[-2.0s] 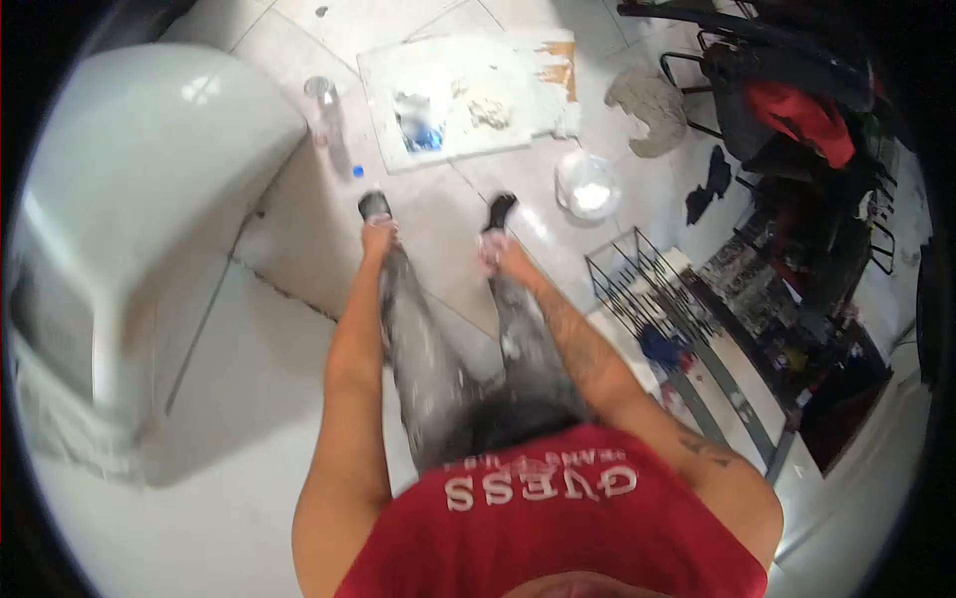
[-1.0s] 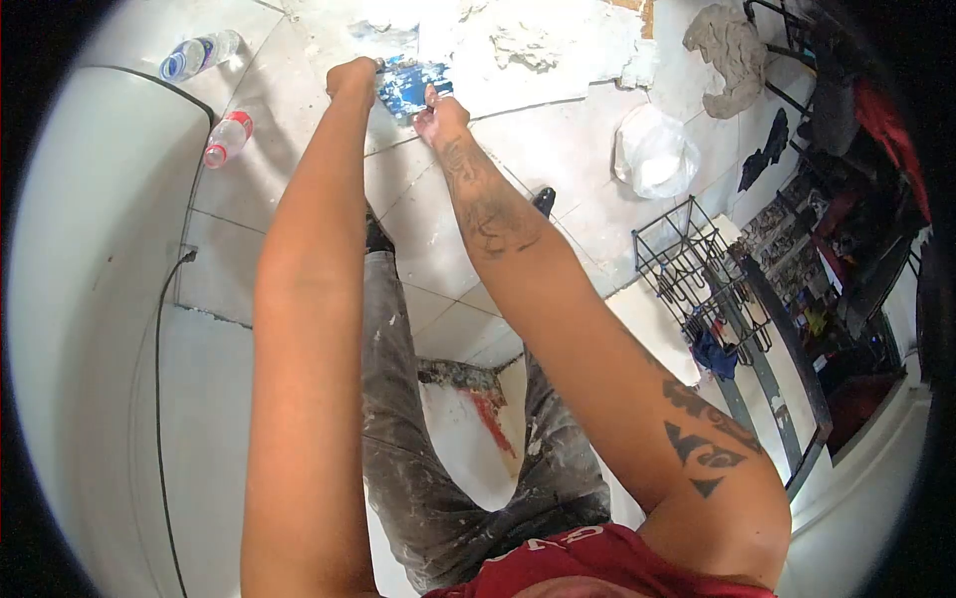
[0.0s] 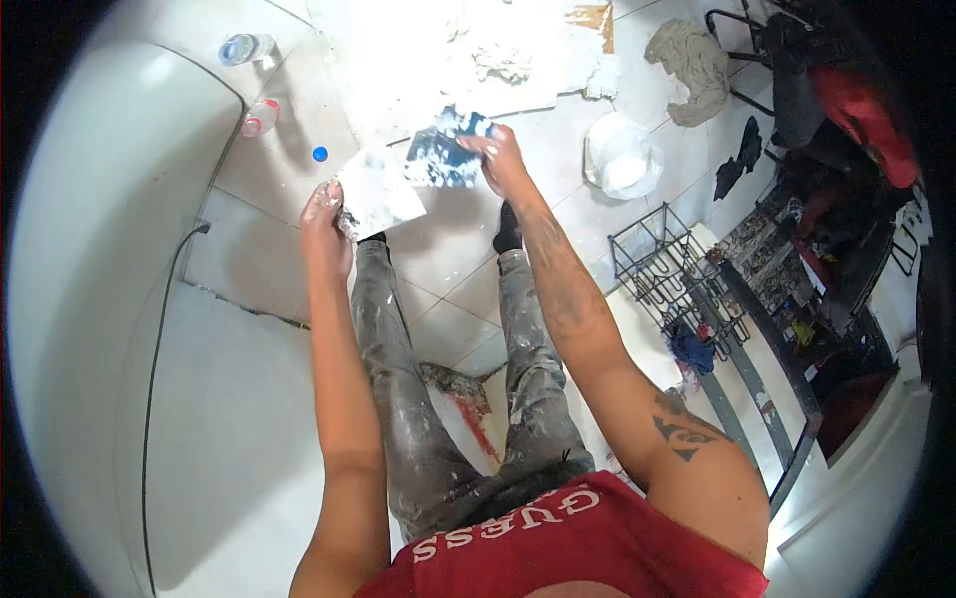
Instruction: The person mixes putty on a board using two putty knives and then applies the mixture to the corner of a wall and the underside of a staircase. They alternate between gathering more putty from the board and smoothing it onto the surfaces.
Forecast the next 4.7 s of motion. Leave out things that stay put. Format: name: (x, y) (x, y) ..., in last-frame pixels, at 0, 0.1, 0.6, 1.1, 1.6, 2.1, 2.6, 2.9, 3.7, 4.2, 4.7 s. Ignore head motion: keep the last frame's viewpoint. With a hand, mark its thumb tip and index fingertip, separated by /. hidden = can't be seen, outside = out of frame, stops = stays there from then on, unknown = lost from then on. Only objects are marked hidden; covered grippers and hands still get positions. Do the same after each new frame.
wide metal putty knife with blue handle: (373, 197) (374, 246) outside hidden hidden hidden hidden (822, 584) (565, 311) (572, 300) (570, 295)
dark blue rectangular putty scraper: (447, 151) (474, 176) (579, 351) outside outside outside (844, 476) (744, 389) (516, 95) (505, 93) (504, 117)
left hand: (336, 184)/(345, 176) (338, 203)/(347, 194) (433, 311)/(426, 246) unknown
right hand: (465, 135)/(462, 129) (494, 174)/(493, 162) (585, 350)/(581, 330) unknown

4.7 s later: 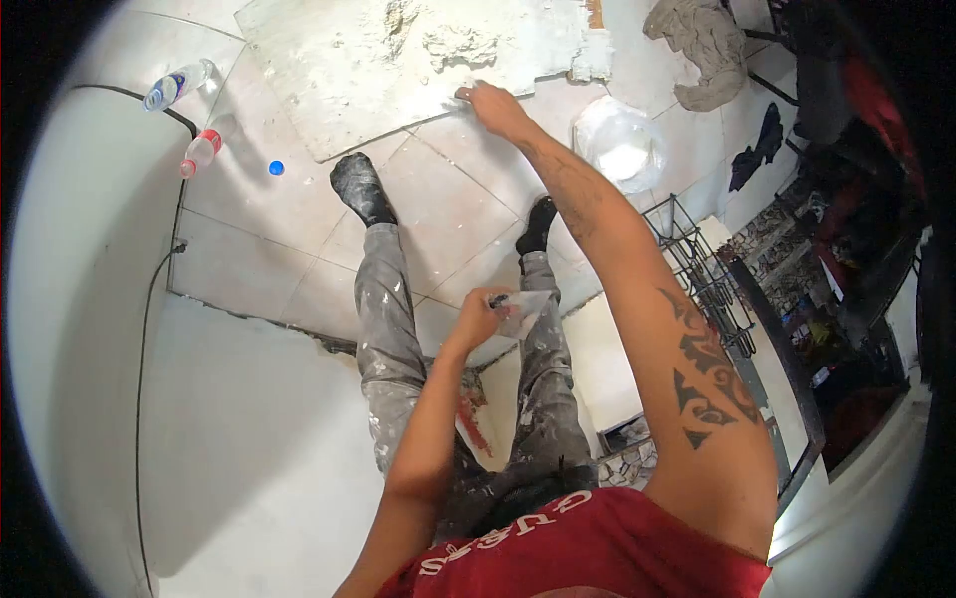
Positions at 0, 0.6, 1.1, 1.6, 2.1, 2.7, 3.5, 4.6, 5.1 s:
dark blue rectangular putty scraper: (463, 99) hidden hidden hidden hidden hidden outside hidden hidden

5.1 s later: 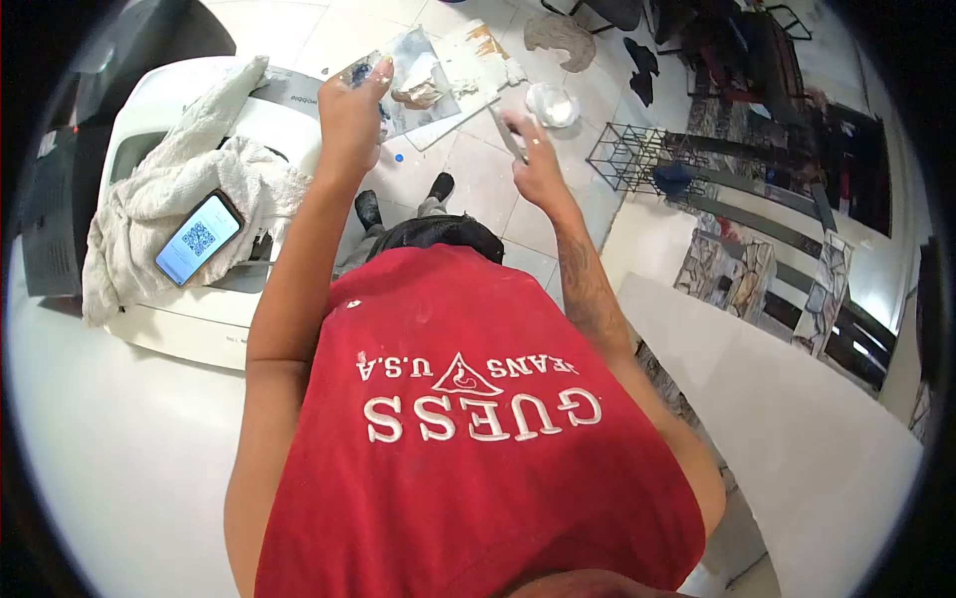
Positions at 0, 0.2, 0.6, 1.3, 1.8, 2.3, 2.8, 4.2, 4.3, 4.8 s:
wide metal putty knife with blue handle: (408, 87) (423, 84) (404, 82) (428, 113) (413, 127) (414, 83) (430, 99) (395, 73) (416, 94) (392, 79)
dark blue rectangular putty scraper: (508, 132) (471, 123) (508, 141) (504, 95) (445, 145) (536, 115) (491, 139) (514, 124) (534, 106) (506, 137)
left hand: (390, 65)/(395, 69) (410, 69)/(418, 83) (388, 62)/(397, 75) (421, 85)/(417, 102) (417, 99)/(409, 110) (404, 60)/(410, 68) (413, 78)/(418, 70) (379, 55)/(382, 56) (400, 72)/(409, 71) (377, 57)/(384, 56)
right hand: (523, 156)/(502, 118) (485, 142)/(455, 103) (518, 160)/(488, 126) (529, 123)/(491, 75) (474, 154)/(432, 132) (536, 142)/(544, 87) (509, 161)/(488, 127) (511, 146)/(507, 92) (534, 131)/(545, 75) (522, 164)/(499, 123)

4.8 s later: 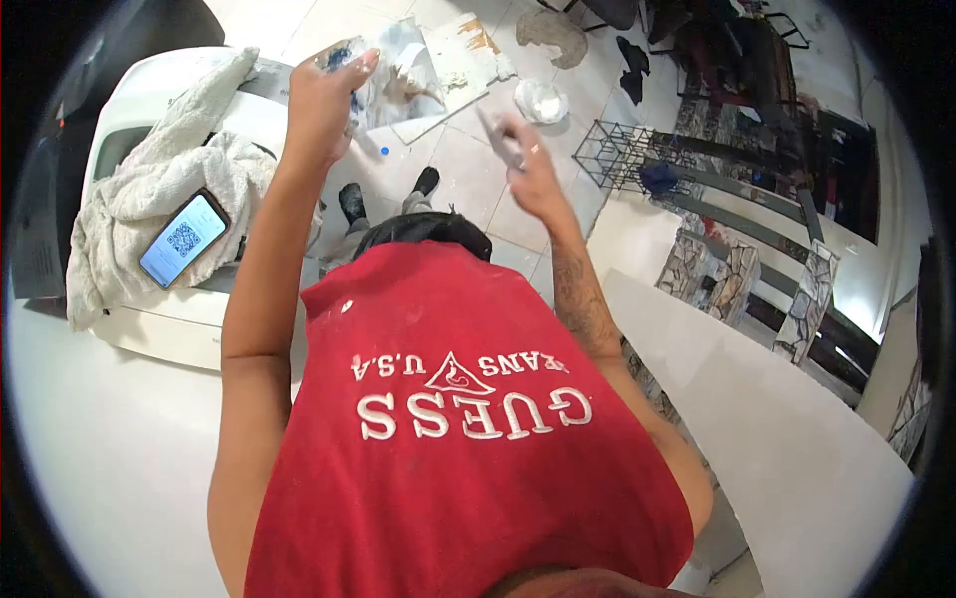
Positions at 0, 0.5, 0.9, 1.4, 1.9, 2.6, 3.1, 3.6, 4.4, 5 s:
wide metal putty knife with blue handle: (388, 78) (394, 68) (437, 110) (402, 73) (401, 72) (394, 107) (423, 129) (402, 138) (424, 101) (402, 157)
dark blue rectangular putty scraper: (500, 139) (445, 171) (526, 95) (523, 112) (465, 180) (510, 146) (466, 107) (433, 145) (490, 125) (497, 160)
left hand: (373, 53)/(380, 53) (385, 54)/(385, 47) (422, 80)/(433, 81) (385, 48)/(392, 35) (389, 49)/(390, 39) (370, 83)/(385, 73) (418, 95)/(419, 109) (399, 114)/(395, 120) (401, 76)/(420, 74) (386, 139)/(392, 131)
right hand: (514, 167)/(494, 125) (467, 185)/(418, 163) (523, 122)/(523, 63) (539, 143)/(519, 84) (495, 187)/(444, 156) (525, 165)/(496, 127) (503, 124)/(456, 90) (470, 157)/(423, 136) (499, 137)/(479, 90) (492, 198)/(515, 123)

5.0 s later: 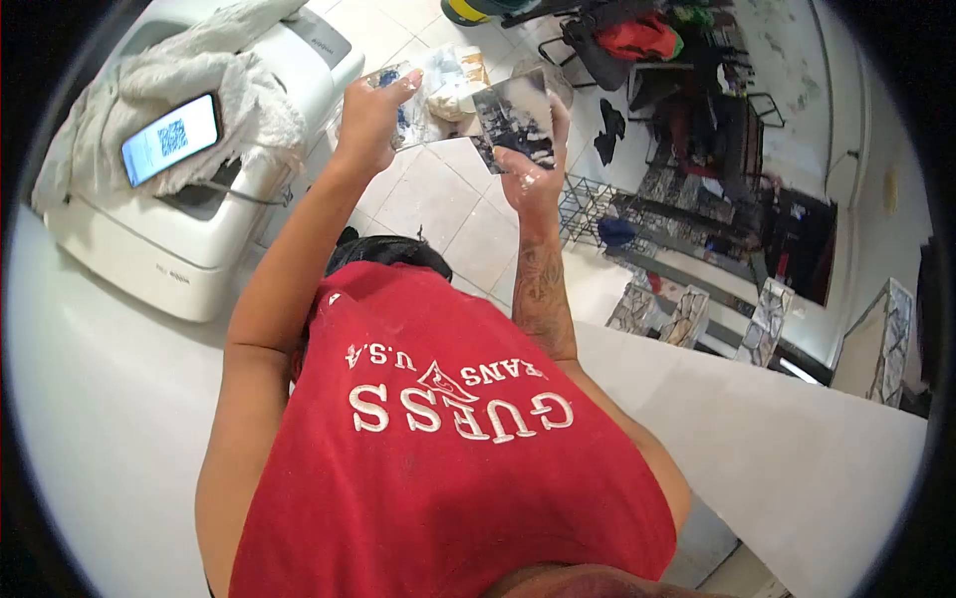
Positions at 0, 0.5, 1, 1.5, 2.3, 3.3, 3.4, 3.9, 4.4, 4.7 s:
wide metal putty knife with blue handle: (427, 99) (497, 120) (531, 185) (506, 236) (518, 173) (611, 126) (617, 128) (535, 156) (513, 240) (509, 233)
dark blue rectangular putty scraper: (512, 121) (512, 194) (461, 300) (419, 312) (542, 280) (623, 179) (600, 167) (574, 315) outside hidden
left hand: (422, 76)/(426, 75) (474, 98)/(481, 94) (524, 172)/(540, 177) (518, 221)/(525, 234) (522, 166)/(531, 177) (615, 111)/(606, 123) (617, 116)/(605, 133) (547, 130)/(547, 139) (531, 221)/(533, 231) (530, 219)/(529, 225)
right hand: (499, 155)/(536, 94) (506, 218)/(521, 175) (465, 306)/(474, 294) (422, 308)/(429, 310) (536, 278)/(566, 267) (610, 205)/(635, 162) (594, 199)/(617, 157) (592, 363)/(592, 326) outside unknown

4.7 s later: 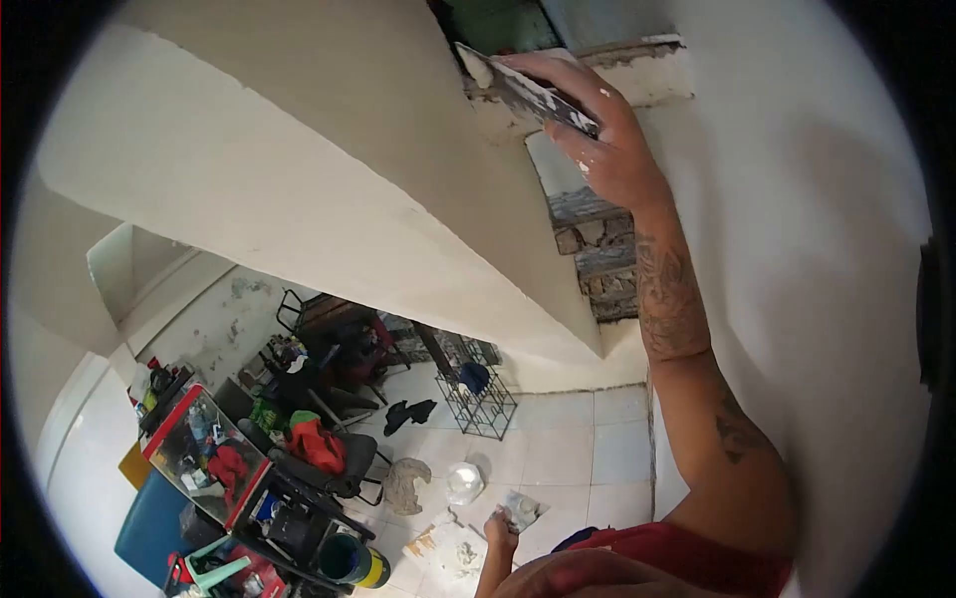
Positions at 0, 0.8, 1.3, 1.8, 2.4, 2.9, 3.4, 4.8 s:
wide metal putty knife with blue handle: (517, 513) (525, 517) (521, 516) (520, 516) (511, 502) (455, 472) (464, 492) (491, 488)
dark blue rectangular putty scraper: (526, 94) (404, 104) (507, 208) (405, 79) (584, 249) (490, 449) (585, 369) (481, 234)
left hand: (500, 507)/(504, 506) (504, 513)/(511, 509) (505, 512)/(510, 507) (503, 517)/(506, 511) (495, 502)/(495, 496) (438, 481)/(439, 473) (449, 499)/(445, 491) (474, 496)/(472, 484)
right hand: (550, 120)/(509, 67) (431, 116)/(361, 75) (516, 208)/(472, 161) (437, 90)/(363, 38) (592, 273)/(574, 227) (507, 457)/(471, 440) (592, 377)/(558, 387) (498, 245)/(454, 220)

